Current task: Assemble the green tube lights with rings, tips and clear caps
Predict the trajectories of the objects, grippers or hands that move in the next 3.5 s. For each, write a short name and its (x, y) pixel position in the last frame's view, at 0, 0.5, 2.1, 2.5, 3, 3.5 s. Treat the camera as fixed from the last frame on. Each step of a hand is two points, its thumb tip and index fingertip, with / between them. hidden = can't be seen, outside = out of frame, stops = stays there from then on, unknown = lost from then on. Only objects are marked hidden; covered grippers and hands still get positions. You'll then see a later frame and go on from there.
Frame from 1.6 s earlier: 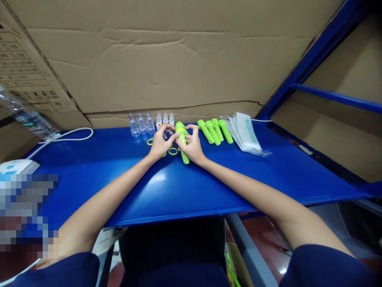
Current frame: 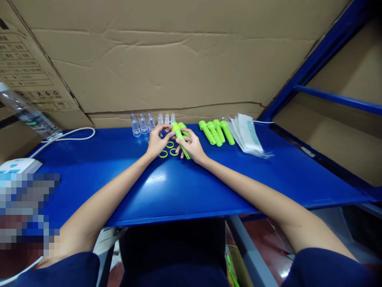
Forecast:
green plastic tube: (181, 140) (181, 142) (181, 143) (180, 143) (179, 136) (203, 116)
yellow rubber ring: (176, 129) (177, 130) (178, 129) (178, 129) (175, 128) (204, 109)
left hand: (173, 132)/(172, 129) (176, 131)/(175, 129) (178, 131)/(173, 132) (179, 130)/(173, 128) (175, 127)/(169, 131) (163, 121)/(164, 131)
right hand: (173, 140)/(180, 130) (172, 141)/(179, 128) (172, 144)/(181, 130) (170, 143)/(182, 131) (176, 136)/(174, 128) (195, 124)/(205, 110)

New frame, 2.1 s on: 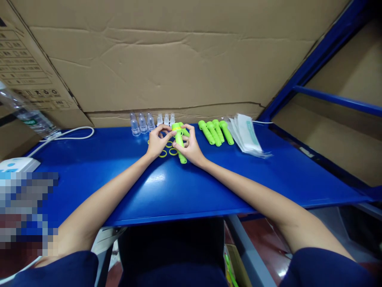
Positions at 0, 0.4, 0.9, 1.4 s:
green plastic tube: (180, 143) (179, 142) (178, 136) (202, 116)
yellow rubber ring: (177, 129) (177, 129) (174, 127) (203, 109)
left hand: (177, 131)/(172, 132) (178, 130)/(172, 128) (174, 127)/(168, 131) (162, 121)/(164, 130)
right hand: (171, 144)/(180, 130) (170, 142)/(182, 131) (175, 136)/(173, 127) (195, 124)/(204, 110)

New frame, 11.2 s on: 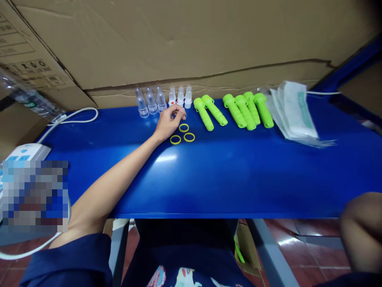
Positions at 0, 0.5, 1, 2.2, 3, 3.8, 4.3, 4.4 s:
green plastic tube: (235, 112) (235, 112) (235, 112) (198, 124) (194, 124) (195, 128) stops
yellow rubber ring: (184, 128) (184, 128) (184, 129) (183, 103) (189, 99) (191, 105) stops
left hand: (187, 108)/(184, 116) (185, 109)/(184, 116) (187, 124)/(184, 123) (183, 101)/(183, 104) (189, 101)/(191, 100) (192, 109)/(192, 103) stops

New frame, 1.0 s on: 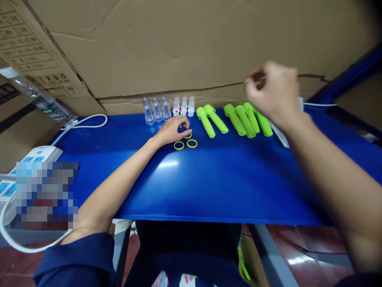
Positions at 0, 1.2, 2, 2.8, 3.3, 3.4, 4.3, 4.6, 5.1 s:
green plastic tube: (235, 120) (201, 132) (197, 132) (198, 135) (198, 135) (198, 136) (200, 136) stops
yellow rubber ring: (187, 136) (187, 112) (192, 109) (194, 114) (192, 114) (192, 116) (194, 115) stops
left hand: (190, 132)/(188, 130) (187, 110)/(187, 113) (193, 111)/(194, 110) (195, 117)/(195, 113) stops

